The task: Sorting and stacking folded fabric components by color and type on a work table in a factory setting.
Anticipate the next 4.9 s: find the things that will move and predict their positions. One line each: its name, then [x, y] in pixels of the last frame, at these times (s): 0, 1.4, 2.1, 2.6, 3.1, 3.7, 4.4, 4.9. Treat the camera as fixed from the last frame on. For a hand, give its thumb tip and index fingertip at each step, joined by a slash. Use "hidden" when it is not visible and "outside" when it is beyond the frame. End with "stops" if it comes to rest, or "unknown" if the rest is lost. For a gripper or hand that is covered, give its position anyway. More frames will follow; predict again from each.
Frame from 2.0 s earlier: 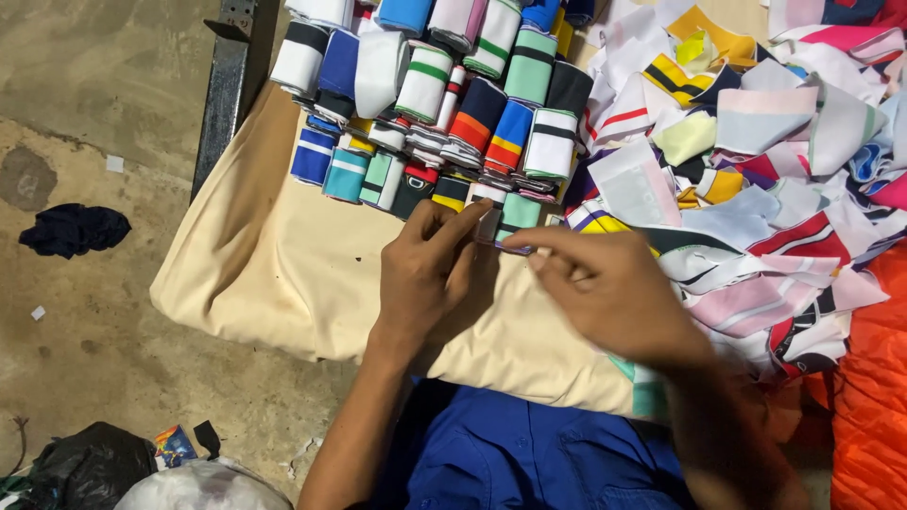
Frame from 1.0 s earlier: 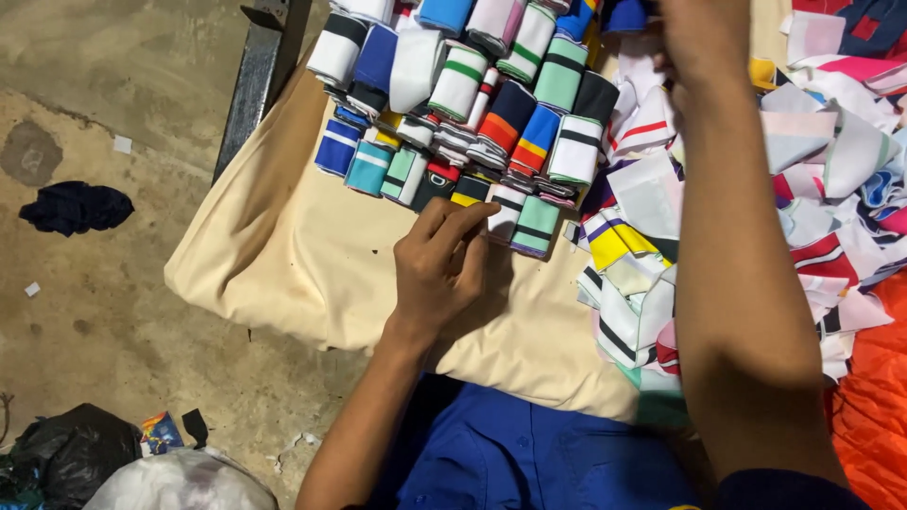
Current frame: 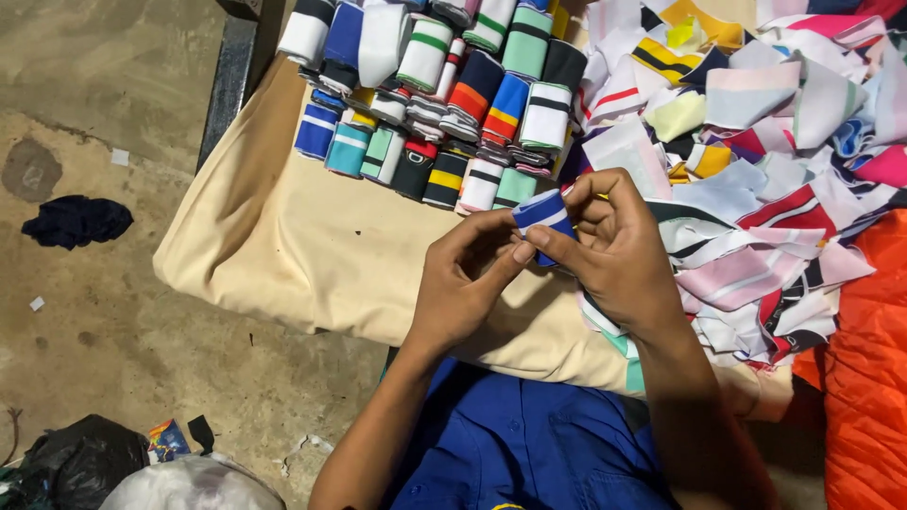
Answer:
blue fabric roll with white stripes: [543, 221] [457, 200] [443, 167] stops
yellow and white fabric roll with purple stripe: hidden hidden hidden hidden hidden [574, 10] [564, 168] [508, 207]
left hand: [529, 249]/[523, 222] [455, 220]/[436, 208] [442, 187]/[441, 167] [434, 210]/[445, 169] [431, 213]/[447, 174] [404, 241]/[437, 183] [517, 227]/[508, 172] [509, 228]/[492, 207]
right hand: [535, 234]/[570, 201] [463, 210]/[466, 200] [471, 181]/[456, 164] [609, 83]/[598, 77] outside/[603, 2] [579, 23]/[582, 19] [574, 166]/[589, 144] [517, 209]/[517, 175]

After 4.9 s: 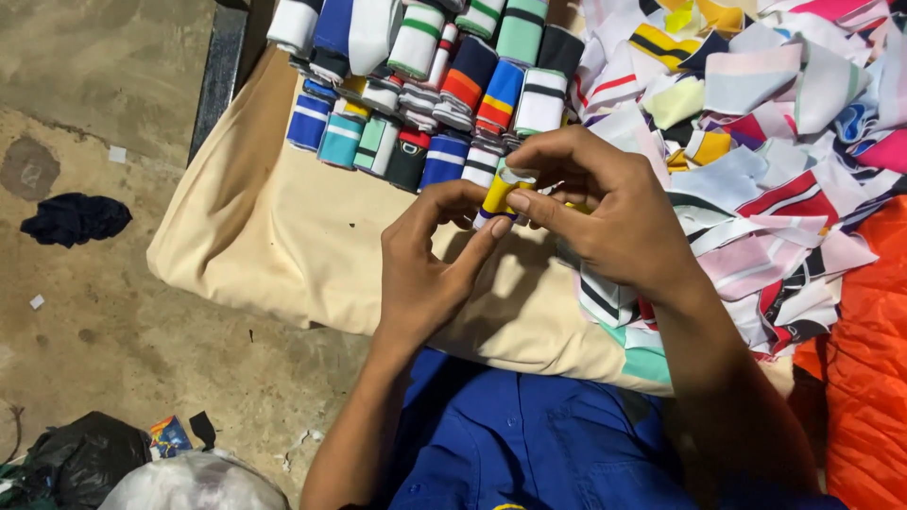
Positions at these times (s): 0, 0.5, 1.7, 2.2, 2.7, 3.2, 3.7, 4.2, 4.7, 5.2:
yellow and white fabric roll with purple stripe: [503, 197] [445, 210] [417, 149] [419, 146] [416, 144] [413, 156] stops
left hand: [504, 218]/[487, 196] [445, 223]/[435, 206] [416, 155]/[403, 136] [416, 151]/[407, 137] [402, 175]/[415, 154] [432, 225]/[436, 212] [452, 256]/[458, 239] [487, 252]/[499, 237] [521, 237]/[534, 230] [584, 271]/[597, 267]
right hand: [512, 199]/[512, 164] [455, 217]/[442, 180] [443, 179]/[420, 175] [427, 200]/[420, 191] [425, 180]/[417, 183] [465, 245]/[454, 234] [483, 260]/[465, 248] [570, 195]/[563, 190] [567, 136]/[547, 118] [584, 141]/[573, 128]

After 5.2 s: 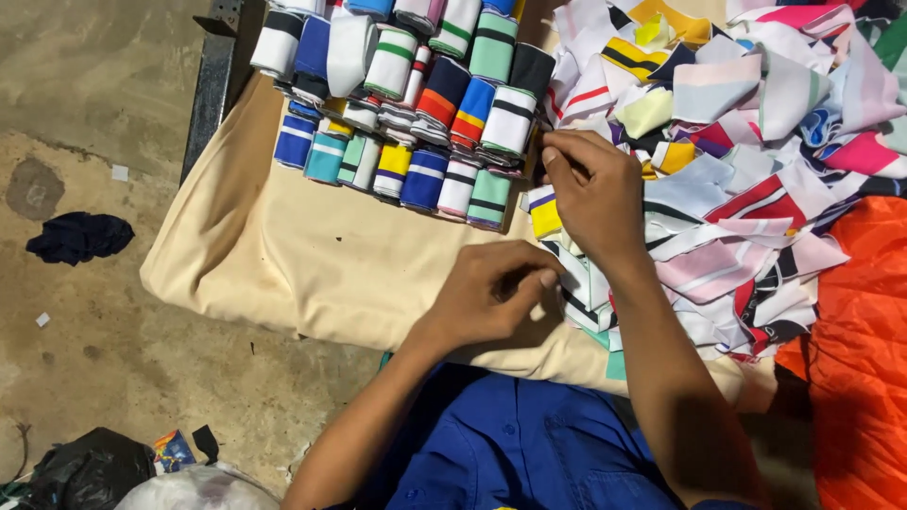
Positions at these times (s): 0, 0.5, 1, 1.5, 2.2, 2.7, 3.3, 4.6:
black and red fabric strip with pale backing: [592, 127] [597, 146] [728, 172] [802, 193] [813, 151] [758, 121] [733, 136] [705, 126]
left hand: [553, 275]/[566, 270] [552, 262]/[562, 260] [684, 251]/[689, 161] [684, 226]/[690, 186] [744, 175]/[764, 152] [739, 63]/[721, 104] [727, 138]/[733, 88] [693, 116]/[695, 103]
right hand: [552, 148]/[541, 137] [633, 131]/[613, 122] [752, 195]/[751, 239] [829, 199]/[804, 257] [783, 170]/[792, 144] [735, 248]/[722, 238] [818, 106]/[737, 109] [734, 143]/[710, 104]

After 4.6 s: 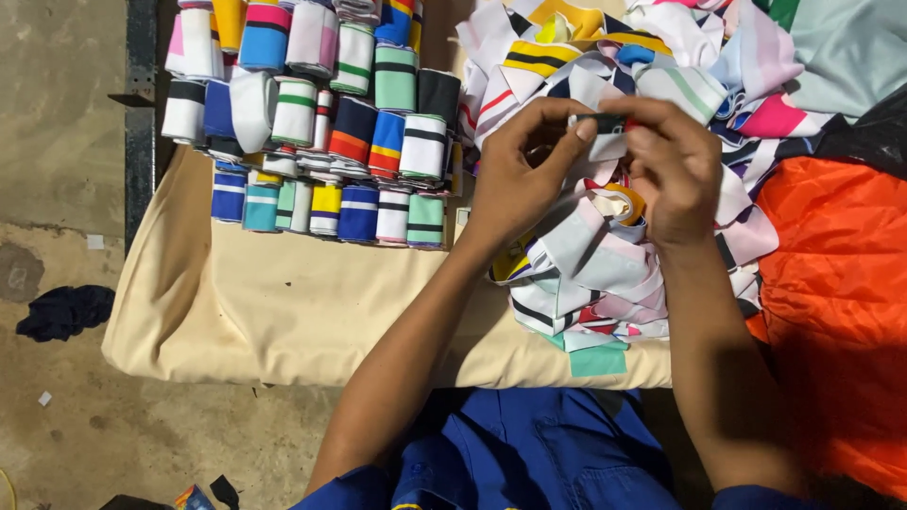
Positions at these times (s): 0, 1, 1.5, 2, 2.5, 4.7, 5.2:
left hand: [589, 126]/[591, 113] [588, 120]/[593, 102] [580, 130]/[590, 111] [562, 127]/[594, 114] [585, 126]/[584, 78] [593, 144]/[595, 133] [590, 153]/[592, 139]
right hand: [635, 145]/[611, 109] [610, 136]/[615, 127] [609, 138]/[615, 130] [645, 139]/[623, 121] [595, 147]/[602, 126] unknown

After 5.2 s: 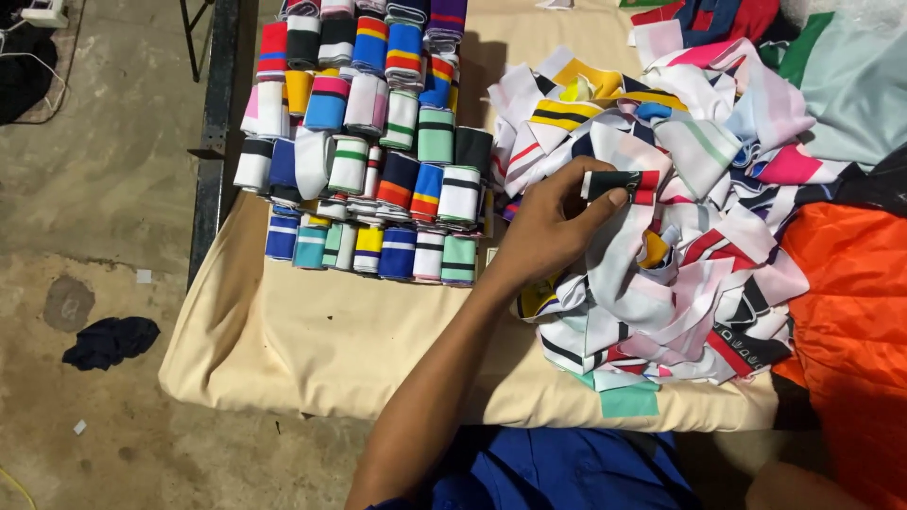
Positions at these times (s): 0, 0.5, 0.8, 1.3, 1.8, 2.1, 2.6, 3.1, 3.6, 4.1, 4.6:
black and red fabric strip with pale backing: [621, 187] [607, 152] [595, 145] [642, 157] [693, 185] [678, 189] [659, 170] [657, 148] [636, 151] [621, 155] [608, 160]
left hand: [618, 192]/[619, 180] [608, 165]/[609, 153] [593, 153]/[594, 140] [628, 178]/[623, 137] [659, 233]/[696, 225] [608, 345]/[667, 355] [685, 366]/[606, 346] [658, 168]/[609, 138] [634, 162]/[629, 122] [611, 174]/[608, 156] [632, 182]/[610, 114]

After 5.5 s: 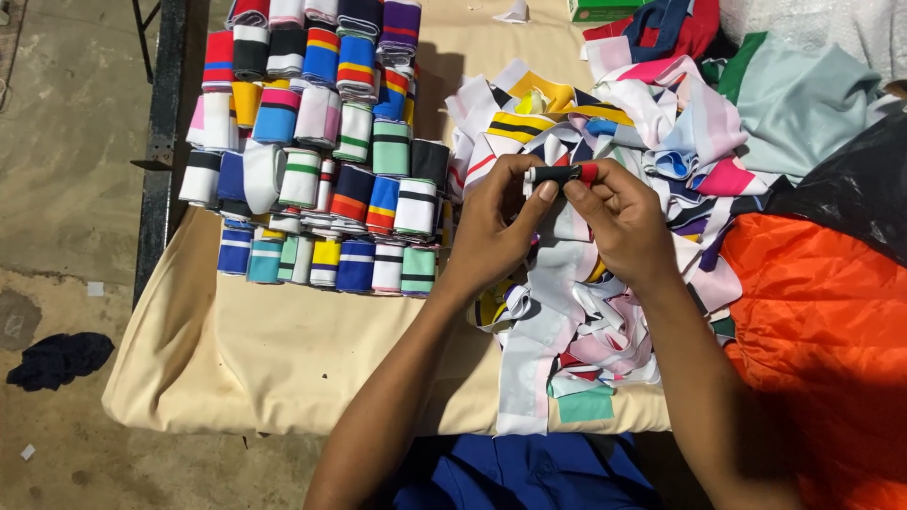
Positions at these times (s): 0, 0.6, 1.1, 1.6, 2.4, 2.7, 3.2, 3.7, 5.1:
black and red fabric strip with pale backing: [561, 176] [567, 193] [559, 180] [565, 183] [567, 183] [564, 185] [564, 178] [565, 191] [557, 188]
left hand: [546, 182]/[547, 170] [537, 190]/[555, 169] [544, 184]/[538, 147] [551, 189]/[557, 170] [555, 191]/[559, 153] [554, 186]/[554, 172] [548, 187]/[552, 169] [534, 176]/[546, 152] [541, 185]/[541, 158]
right hand: [575, 185]/[563, 178] [584, 191]/[576, 174] [573, 192]/[568, 159] [576, 195]/[575, 176] [573, 194]/[574, 161] [569, 198]/[571, 174] [577, 194]/[577, 173] [604, 208]/[578, 176] [573, 190]/[570, 156]

